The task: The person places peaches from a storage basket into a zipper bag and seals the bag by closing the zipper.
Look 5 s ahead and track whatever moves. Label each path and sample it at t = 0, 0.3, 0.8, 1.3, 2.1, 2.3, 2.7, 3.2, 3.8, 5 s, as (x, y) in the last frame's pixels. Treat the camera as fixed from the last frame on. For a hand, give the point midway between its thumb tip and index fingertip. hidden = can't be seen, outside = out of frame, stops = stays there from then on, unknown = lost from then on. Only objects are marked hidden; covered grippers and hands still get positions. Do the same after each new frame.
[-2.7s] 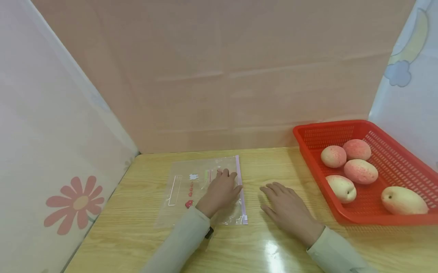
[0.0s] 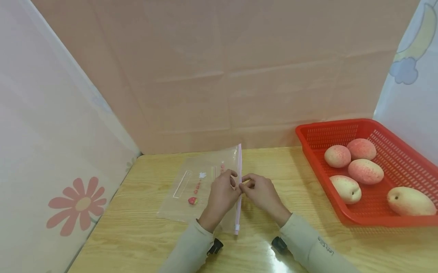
clear zipper bag with pink zip: (205, 188) (205, 188) (205, 185) (206, 183) (209, 182) (210, 180) (211, 178) (211, 179) (209, 184) (210, 186)
left hand: (242, 184) (240, 183) (234, 179) (229, 175) (223, 169) (221, 167) (213, 164) (218, 168) (225, 170) (227, 173)
right hand: (244, 186) (244, 186) (245, 185) (247, 184) (251, 183) (251, 183) (254, 185) (253, 186) (252, 186) (322, 174)

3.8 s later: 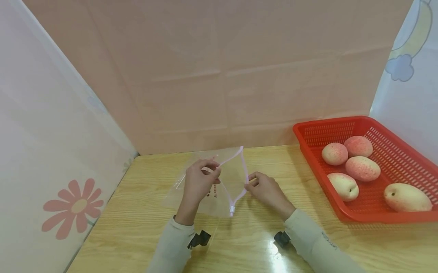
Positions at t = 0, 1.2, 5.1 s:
right hand: (250, 185) (320, 172) (346, 183)

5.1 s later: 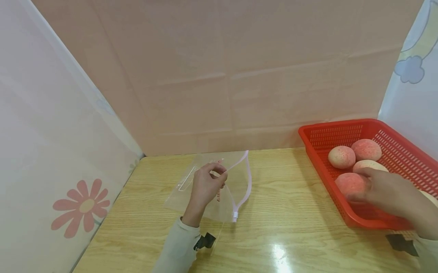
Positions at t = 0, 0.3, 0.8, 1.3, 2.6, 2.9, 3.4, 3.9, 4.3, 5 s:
pink and cream peach: (352, 186) (352, 184) (351, 179) (351, 177) (341, 170) (324, 169) (301, 174) (285, 176) (274, 176) (256, 181)
right hand: (353, 187) (354, 182) (358, 177) (358, 177) (348, 170) (329, 172) (303, 173) (288, 176) (277, 177) (259, 182)

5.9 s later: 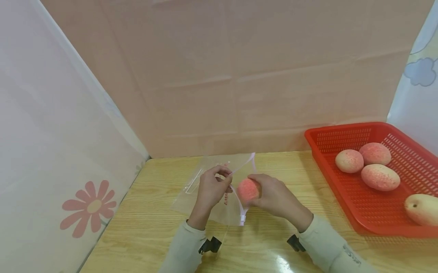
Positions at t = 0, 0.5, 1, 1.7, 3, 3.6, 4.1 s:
pink and cream peach: (248, 190) (247, 192) (248, 194) (248, 196) (239, 195) stops

